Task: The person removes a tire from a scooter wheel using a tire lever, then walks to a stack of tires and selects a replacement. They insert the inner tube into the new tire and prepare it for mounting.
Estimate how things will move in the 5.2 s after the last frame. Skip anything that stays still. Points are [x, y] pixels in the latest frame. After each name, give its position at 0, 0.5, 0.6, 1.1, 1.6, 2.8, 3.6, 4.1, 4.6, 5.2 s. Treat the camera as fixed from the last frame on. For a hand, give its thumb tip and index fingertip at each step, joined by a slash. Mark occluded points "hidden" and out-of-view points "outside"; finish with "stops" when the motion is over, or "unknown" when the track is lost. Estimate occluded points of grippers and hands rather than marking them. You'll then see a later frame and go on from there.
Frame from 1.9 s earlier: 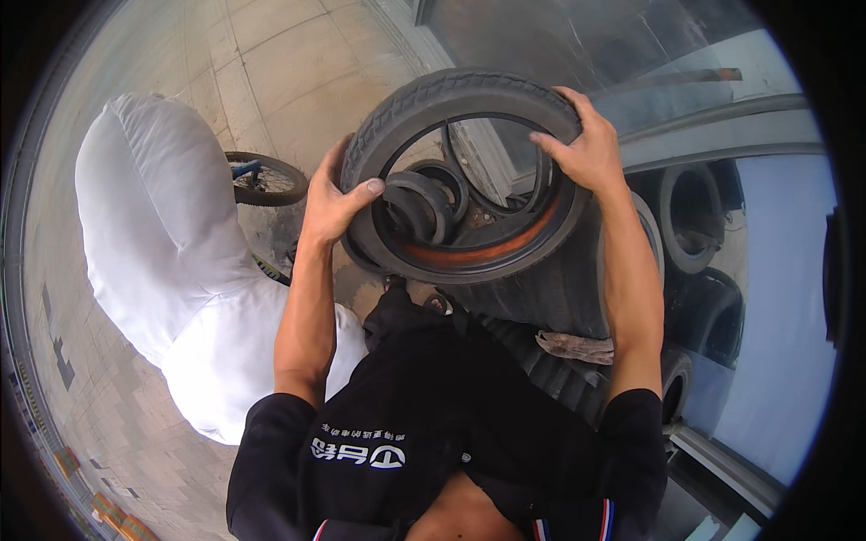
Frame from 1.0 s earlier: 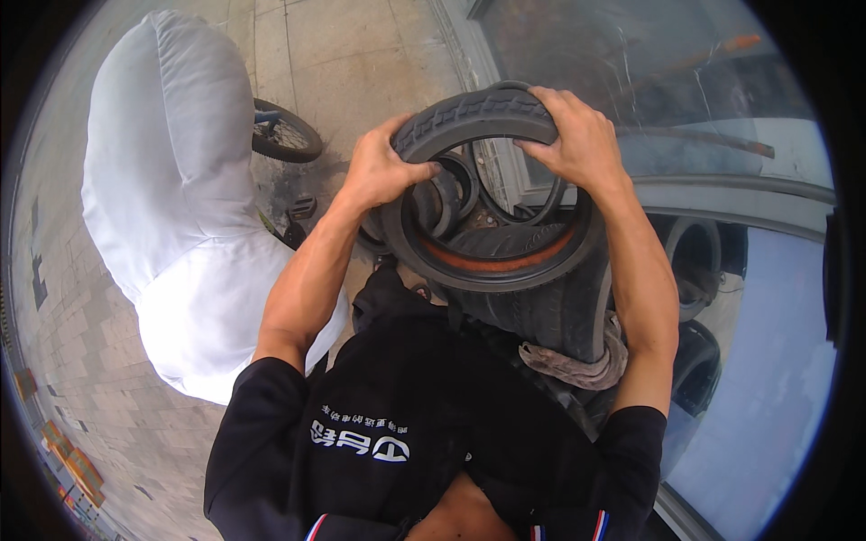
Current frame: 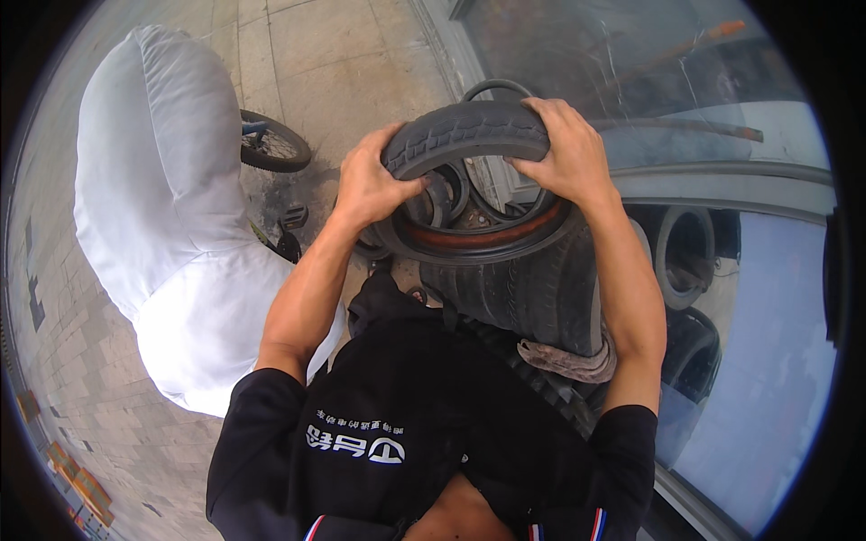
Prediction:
black tire with orange inner lining: [474, 183] [473, 195] [471, 198] [468, 157] [466, 166] [461, 160] [476, 158] [458, 177] stops
left hand: [420, 179]/[400, 126] [421, 180]/[397, 136] [423, 183]/[399, 134] [401, 159]/[350, 112] [414, 148]/[381, 107] [413, 185]/[395, 116] [436, 193]/[410, 146] [440, 193]/[430, 154] [442, 198]/[433, 164] [447, 203]/[432, 160]
right hand: [519, 145]/[525, 98] [511, 145]/[512, 104] [513, 150]/[515, 108] [547, 153]/[581, 120] [512, 117]/[509, 67] [506, 187]/[506, 128] [551, 188]/[564, 120] [488, 191]/[479, 141] [487, 194]/[481, 154] [490, 196]/[482, 153]

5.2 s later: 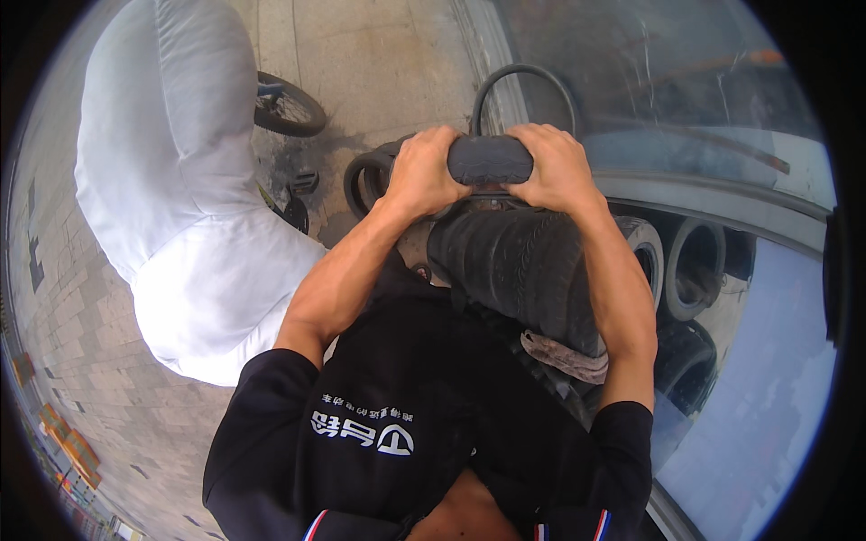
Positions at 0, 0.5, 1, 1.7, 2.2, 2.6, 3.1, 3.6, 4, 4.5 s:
black tire with orange inner lining: [487, 162] [500, 165] [486, 157] [490, 165] [492, 156] [474, 109] [528, 142] [527, 178] [532, 184] [538, 189]
left hand: [470, 184]/[459, 138] [457, 195]/[448, 131] [462, 177]/[453, 131] [455, 184]/[455, 133] [456, 183]/[444, 122] [402, 143]/[378, 103] [380, 118]/[408, 111] [419, 140]/[426, 118] [443, 161]/[435, 135] [446, 168]/[438, 140]
right hand: [516, 182]/[513, 137] [541, 211]/[553, 126] [519, 171]/[520, 125] [528, 187]/[524, 126] [528, 184]/[523, 163] [587, 178]/[616, 172] [614, 258]/[672, 182] [516, 358]/[667, 210] [552, 333]/[680, 198] [559, 305]/[675, 129]

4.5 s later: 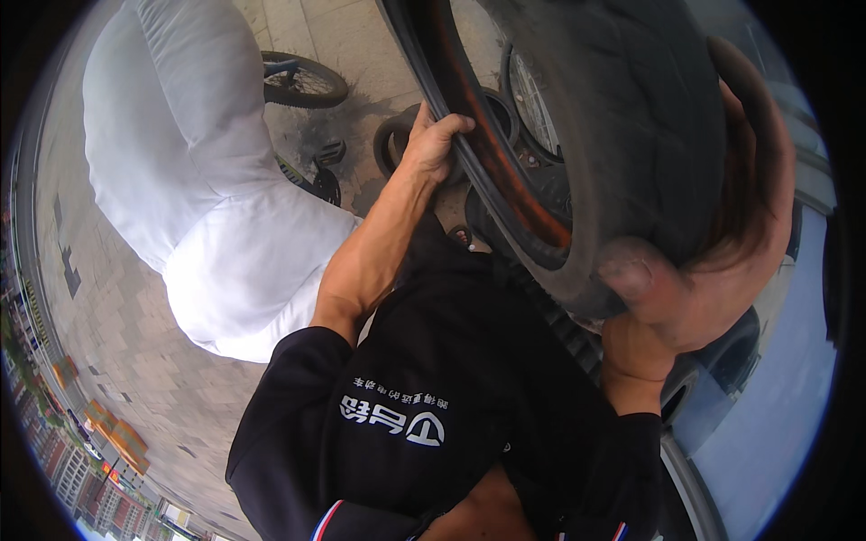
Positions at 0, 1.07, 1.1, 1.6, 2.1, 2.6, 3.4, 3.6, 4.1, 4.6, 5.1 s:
black tire with orange inner lining: [568, 135] [549, 104] [542, 99] [512, 92] [504, 103] [511, 109] [501, 91] [500, 89] [503, 91] [499, 123] [511, 171]
left hand: [469, 122]/[459, 94] [461, 119]/[438, 94] [458, 118]/[434, 96] [438, 127]/[397, 115] [423, 126]/[381, 116] [437, 141]/[410, 129] [447, 150]/[409, 145] [445, 149]/[408, 145] [447, 151]/[411, 146] [451, 174]/[415, 171] [474, 211]/[450, 213]
right hand: [592, 278]/[719, 51] [677, 176]/[718, 54] [672, 138]/[701, 42] [607, 103]/[618, 77] [593, 116]/[600, 90] [627, 90]/[619, 78] [625, 101]/[612, 94] [623, 101]/[611, 94] [609, 109]/[611, 102] [562, 142]/[591, 125] [536, 180]/[571, 166]

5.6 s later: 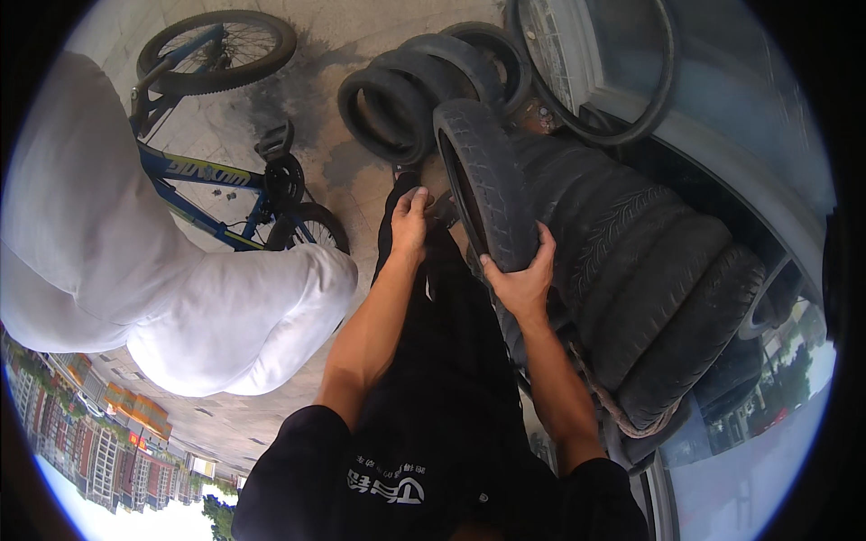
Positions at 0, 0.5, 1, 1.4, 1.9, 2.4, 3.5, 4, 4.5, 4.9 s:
black tire with orange inner lining: [487, 189] [440, 214] [395, 221] [389, 216] [381, 207] [382, 208] [391, 192] stops
left hand: [425, 191]/[420, 191] [462, 231]/[410, 219] [417, 241]/[376, 232] [407, 231]/[373, 227] [381, 199]/[349, 203] [372, 201]/[345, 221] [387, 178]/[366, 203] stops
right hand: [487, 257]/[537, 221] [437, 273]/[467, 238] [461, 295]/[483, 274] [457, 282]/[473, 261] [461, 271]/[473, 255] [461, 269]/[474, 256] [456, 172]/[468, 162] [449, 115]/[458, 106] [411, 131]/[438, 108] [412, 142]/[436, 121]

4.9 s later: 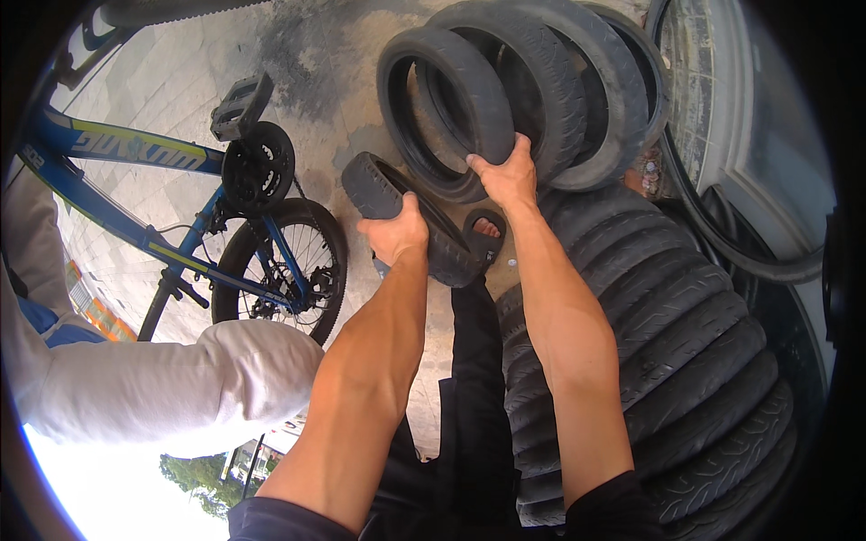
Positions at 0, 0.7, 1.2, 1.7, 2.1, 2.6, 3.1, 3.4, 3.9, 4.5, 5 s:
worn all-black scooter tire: [445, 114] [448, 133] [456, 127] [458, 129] [443, 142] [421, 172] [430, 169] [437, 169] [446, 153] [452, 146] [452, 146]
left hand: [411, 197]/[371, 224] [411, 198]/[371, 226] [407, 202]/[368, 229] [408, 206]/[369, 233] [406, 205]/[367, 232] [401, 208]/[362, 234] [398, 206]/[359, 231] [395, 206]/[356, 231] [397, 209]/[356, 232] [404, 205]/[365, 231] [412, 207]/[374, 233]
right hand: [472, 157]/[516, 135] [470, 185]/[505, 157] [490, 168]/[528, 136] [495, 169]/[530, 139] [471, 199]/[508, 161] [461, 233]/[480, 199] [458, 230]/[481, 191] [462, 227]/[487, 188] [470, 214]/[502, 181] [478, 209]/[515, 179] [483, 208]/[519, 175]

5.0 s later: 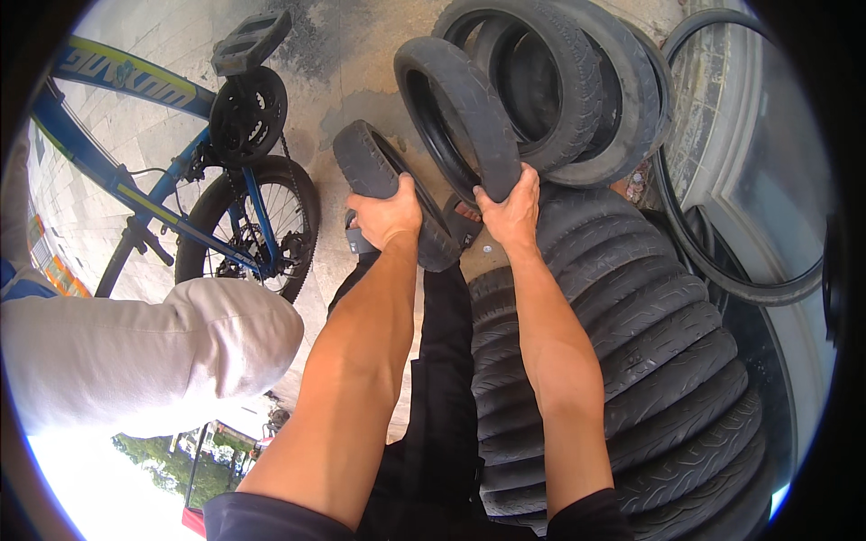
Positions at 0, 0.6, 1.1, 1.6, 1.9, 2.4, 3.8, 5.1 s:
black tire with orange inner lining: [395, 196] [391, 201] [385, 207] [390, 193] [391, 187] [393, 204] [394, 202] [439, 191]
worn all-black scooter tire: [457, 122] [474, 115] [474, 124] stops
left hand: [406, 178]/[359, 200] [401, 187]/[355, 208] [399, 194]/[354, 210] [405, 184]/[359, 203] [400, 174]/[350, 192] [386, 190]/[341, 191] [401, 194]/[352, 198] [401, 340]/[390, 324]
right hand: [478, 189]/[519, 162] [509, 174]/[557, 155] [423, 272]/[448, 226] [405, 262]/[432, 221] [394, 256]/[426, 212] [374, 270]/[408, 234] [384, 269]/[417, 235] [453, 224]/[494, 201]

